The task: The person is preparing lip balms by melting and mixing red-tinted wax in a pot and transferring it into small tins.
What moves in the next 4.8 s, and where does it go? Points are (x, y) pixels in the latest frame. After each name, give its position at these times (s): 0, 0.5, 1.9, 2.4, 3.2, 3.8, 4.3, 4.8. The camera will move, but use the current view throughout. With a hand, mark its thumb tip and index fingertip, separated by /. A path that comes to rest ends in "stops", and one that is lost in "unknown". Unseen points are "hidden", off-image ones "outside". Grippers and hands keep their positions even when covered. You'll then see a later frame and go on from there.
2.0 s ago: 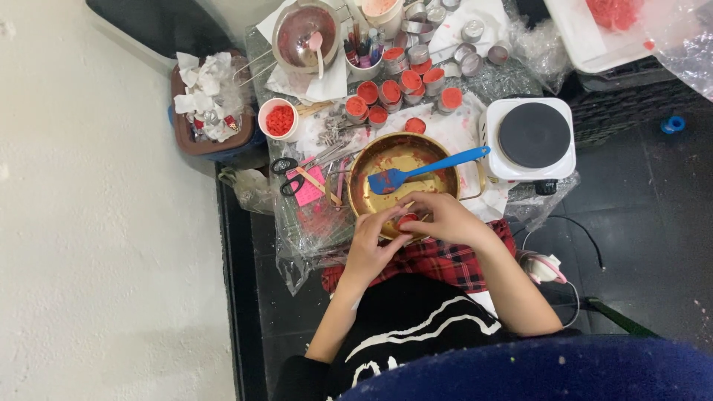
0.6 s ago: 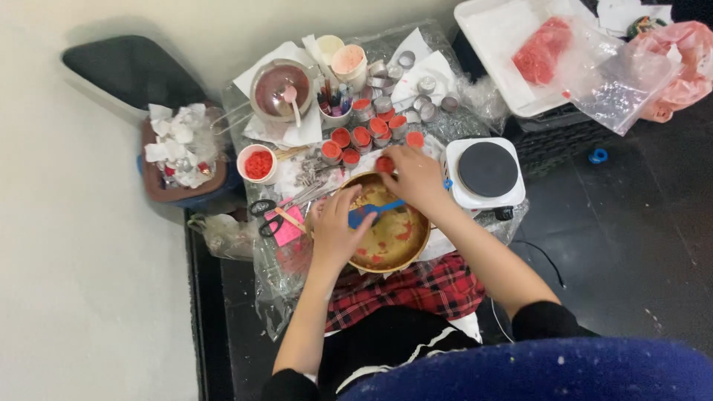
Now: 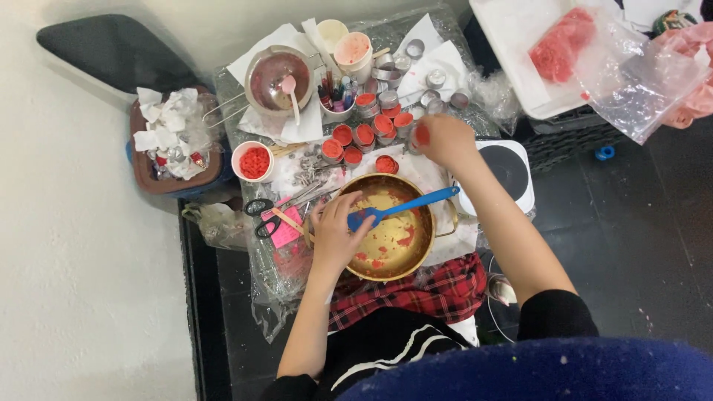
small metal tin of red balm: (422, 135) (389, 216) (386, 231) (381, 226) (412, 146) (389, 155) stops
small metal tin of red balm: hidden (422, 132) (422, 132) (422, 132) (422, 132) (421, 132) (426, 130) (379, 218)
left hand: (372, 219)/(358, 194) (377, 223)/(375, 199) (383, 238)/(378, 211) (381, 235)/(375, 208) (375, 235)/(379, 221) (383, 247)/(386, 241) (383, 241)/(385, 228) (376, 232)/(367, 211)
right hand: (422, 147)/(421, 127) (384, 223)/(383, 196) (386, 231)/(382, 214) (391, 223)/(392, 219) (404, 155)/(411, 126) (429, 140)/(421, 113) (422, 142)/(425, 116) (382, 230)/(377, 197)

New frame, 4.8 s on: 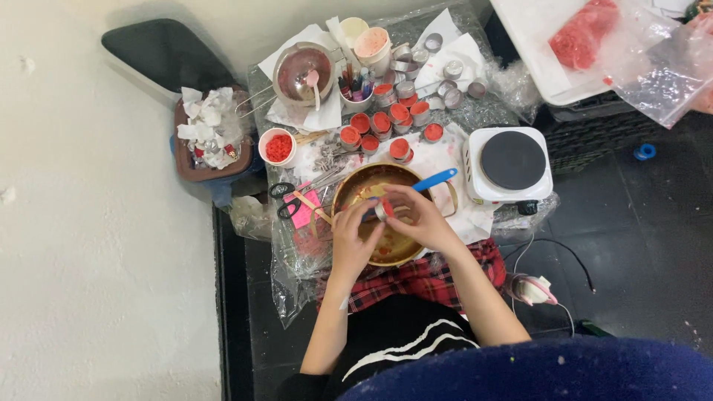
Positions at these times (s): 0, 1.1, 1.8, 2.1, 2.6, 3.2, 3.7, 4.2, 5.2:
small metal tin of red balm: (384, 209) (372, 211) (376, 212) (376, 213) (377, 215) (375, 217) (371, 216) stops
left hand: (382, 224)/(373, 203) (371, 222)/(368, 200) (373, 225)/(369, 204) (372, 227)/(367, 207) (374, 229)/(366, 205) (378, 231)/(364, 204) (374, 229)/(357, 198) (374, 227)/(355, 198) (376, 228)/(360, 207)
right hand: (388, 222)/(383, 190) (388, 211)/(377, 199) (385, 216)/(377, 198) (382, 224)/(380, 201) (384, 220)/(382, 204) (385, 217)/(383, 207) (379, 225)/(376, 208) (385, 224)/(386, 217) (391, 208)/(390, 201)

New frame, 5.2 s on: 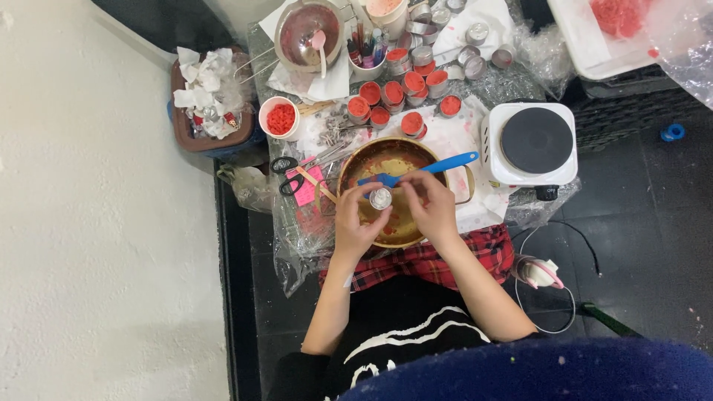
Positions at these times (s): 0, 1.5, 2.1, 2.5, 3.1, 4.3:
small metal tin of red balm: (380, 198) (382, 197) (380, 196) (369, 191) (386, 198) (452, 130)
left hand: (389, 208)/(373, 186) (388, 208)/(365, 181) (385, 208)/(365, 184) (369, 199)/(350, 178) (396, 213)/(364, 177) (391, 205)/(381, 184)
right hand: (406, 186)/(405, 179) (392, 205)/(384, 187) (395, 205)/(397, 197) (403, 194)/(395, 183) (397, 207)/(398, 193) (450, 138)/(450, 109)

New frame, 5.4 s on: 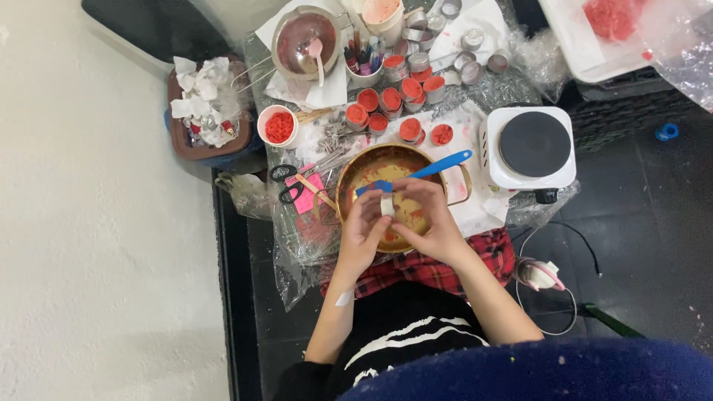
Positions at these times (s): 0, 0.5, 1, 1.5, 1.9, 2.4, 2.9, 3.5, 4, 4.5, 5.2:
small metal tin of red balm: (387, 205) (371, 201) (369, 200) (440, 142) (452, 116) stops
small metal tin of red balm: (356, 115) (356, 115) (356, 115) (356, 115) (360, 117) (377, 166) (380, 182) (385, 183) (379, 184) (378, 182) (373, 192)
left hand: (389, 219)/(380, 193) (371, 211)/(358, 186) (361, 204)/(358, 186) (381, 186)/(367, 154) (364, 131)/(351, 101) (385, 182)/(356, 153) (387, 192)/(361, 173) (388, 195)/(371, 175) (384, 199)/(360, 177) (378, 191)/(368, 181) (381, 204)/(351, 175)
right hand: (393, 226)/(407, 189) (409, 207)/(392, 195) (392, 215)/(392, 208) (433, 163)/(437, 130) (448, 125)/(455, 97) (394, 189)/(392, 157) (395, 211)/(389, 175) (396, 213)/(392, 184) (396, 215)/(389, 186) (399, 216)/(387, 191) (404, 210)/(414, 199)

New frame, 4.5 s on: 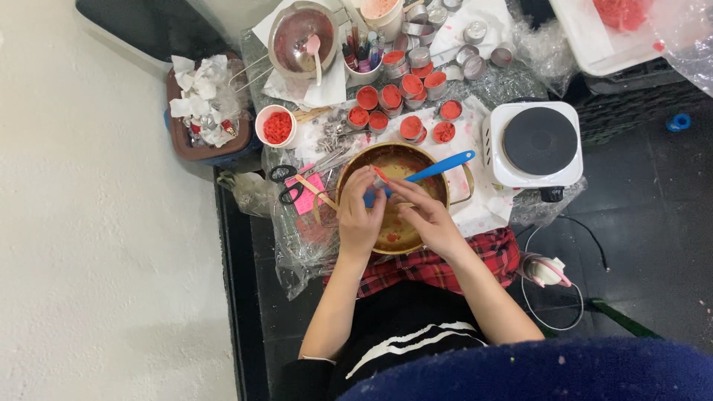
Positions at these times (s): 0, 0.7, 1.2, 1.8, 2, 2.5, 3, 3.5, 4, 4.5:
small metal tin of red balm: (379, 179) (374, 190) (386, 194) (391, 197) (391, 197) (392, 199) (395, 205) (395, 203) (391, 201) (386, 197)
left hand: (380, 187)/(369, 176) (383, 200)/(351, 171) (392, 205)/(377, 186) (398, 207)/(382, 209) (398, 206)/(379, 207) (398, 209)/(375, 201) (401, 217)/(376, 203) (400, 216)/(376, 204) (395, 213)/(372, 205) (393, 213)/(368, 203)
right hand: (401, 212)/(389, 186) (406, 206)/(417, 194) (401, 197)/(404, 186) (402, 194)/(404, 186) (418, 186)/(422, 182) (419, 203)/(404, 185) (411, 217)/(406, 192) (412, 213)/(410, 195) (415, 218)/(409, 203) (412, 220)/(405, 206)

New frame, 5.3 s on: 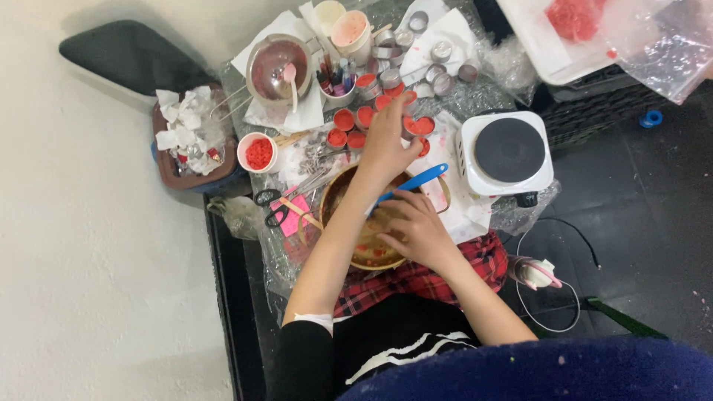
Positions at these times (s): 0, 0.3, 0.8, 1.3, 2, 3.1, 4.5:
small metal tin of red balm: (409, 128) (432, 126) (417, 125) stops
small metal tin of red balm: (336, 138) (336, 138) (336, 138) (339, 166) (377, 219) (380, 226) (364, 218)
left hand: (418, 140)/(407, 93) (438, 135)/(427, 97) (341, 160)/(319, 133) (347, 178)/(335, 152) (377, 238)/(371, 209) (384, 243)/(360, 201) (367, 237)/(354, 212)
right hand: (382, 237)/(389, 228) (385, 234)/(383, 222) (389, 228)/(374, 217) (386, 222)/(378, 201) (377, 233)/(379, 203) (382, 237)/(380, 218) (378, 225)/(387, 192)

